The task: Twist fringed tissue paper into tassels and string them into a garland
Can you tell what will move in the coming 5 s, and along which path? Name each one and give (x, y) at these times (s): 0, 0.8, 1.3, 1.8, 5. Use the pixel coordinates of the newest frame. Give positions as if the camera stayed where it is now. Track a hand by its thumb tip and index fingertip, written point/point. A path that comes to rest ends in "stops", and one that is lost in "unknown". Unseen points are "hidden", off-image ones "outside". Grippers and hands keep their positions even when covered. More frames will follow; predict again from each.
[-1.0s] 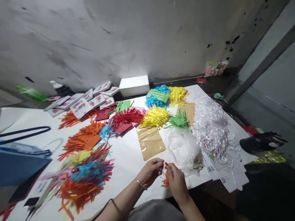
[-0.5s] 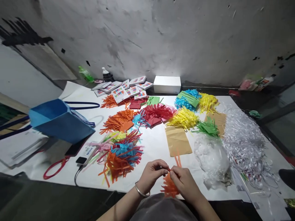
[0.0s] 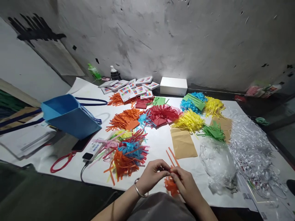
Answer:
orange tissue tassel: (171, 183) (163, 182) (165, 161) (181, 174) hidden
left hand: (171, 173)/(171, 172) (165, 170)/(166, 171) (179, 169)/(181, 163) (182, 168)/(181, 168) unknown
right hand: (172, 173)/(170, 179) (170, 167)/(170, 172) (183, 170)/(184, 174) (184, 165)/(180, 166) (256, 169)/(251, 170)

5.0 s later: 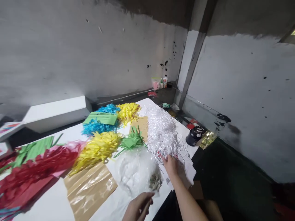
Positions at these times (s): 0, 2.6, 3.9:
white ribbon string: (165, 157) outside outside
right hand: (166, 156)/(164, 159) outside (89, 208)/(95, 200)

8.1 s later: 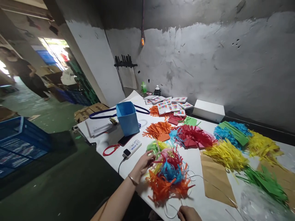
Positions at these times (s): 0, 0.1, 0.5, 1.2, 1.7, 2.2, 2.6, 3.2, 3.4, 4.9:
white ribbon string: hidden (185, 200) (206, 199) (207, 199) (218, 210) (223, 217) (223, 219) (227, 213) (236, 206) hidden
left hand: (157, 155)/(155, 152) (165, 165)/(162, 159) (208, 206)/(208, 194) (188, 169)/(183, 167) (221, 213)/(215, 216) (217, 219)/outside (215, 218)/outside (228, 214)/(220, 219) (222, 207)/(214, 210) (168, 184)/(174, 173)

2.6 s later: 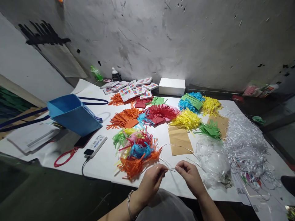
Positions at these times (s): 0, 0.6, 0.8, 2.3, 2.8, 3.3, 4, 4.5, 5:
white ribbon string: (171, 169) (172, 164) (178, 157) hidden hidden (142, 158) (160, 151) (170, 155) (172, 157)
green tissue tassel: (120, 139) (120, 139) (120, 139) (120, 139) (116, 138) (113, 139) (152, 166) (160, 177) (160, 179)
left hand: (165, 172)/(168, 173) (171, 165)/(170, 171) (168, 162)/(166, 166) (138, 163)/(143, 152) (112, 141)/(111, 139) (118, 141)/(116, 142) (155, 163)/(157, 167) (163, 162)/(165, 165) (164, 164)/(166, 168)
right hand: (175, 166)/(177, 171) (176, 160)/(173, 165) (191, 148)/(189, 151) unknown

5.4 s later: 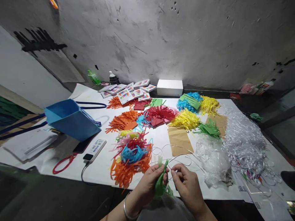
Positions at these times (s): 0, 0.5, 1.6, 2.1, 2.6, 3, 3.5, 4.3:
white ribbon string: (173, 158) (172, 158) hidden hidden (176, 160) (178, 162) (185, 164) (171, 152)
green tissue tassel: (161, 183) (162, 179) (148, 174) (152, 172) stops
pink tissue tassel: (124, 141) (124, 141) (124, 141) (125, 142) (142, 146) (144, 152) (147, 151) (155, 178)
yellow tissue tassel: (127, 133) (127, 133) (127, 133) (126, 136) (138, 131) (141, 144) (136, 154) (140, 151)
left hand: (165, 166)/(167, 171) (169, 171)/(168, 179) (171, 174)/(173, 175) (122, 133)/(122, 135) (140, 145)/(141, 145) (144, 152)/(143, 152) (127, 149)/(125, 146) (157, 158)/(159, 162)
right hand: (171, 172)/(171, 176) (170, 171)/(169, 167) unknown

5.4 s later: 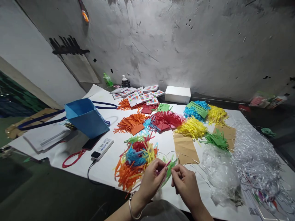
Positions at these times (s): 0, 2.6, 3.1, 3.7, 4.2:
white ribbon string: (173, 157) hidden (175, 159) (179, 154) (166, 156)
pink tissue tassel: (161, 172) hidden (190, 186) stops
yellow tissue tassel: (150, 153) hidden (166, 179) (168, 184) (126, 145)
thin threading needle: hidden hidden (185, 158) (183, 163) (208, 164)
left hand: (168, 168)/(167, 170) (162, 166)/(164, 155) (172, 166)/(175, 167) (171, 162)/(170, 161) (116, 136)/(117, 133)

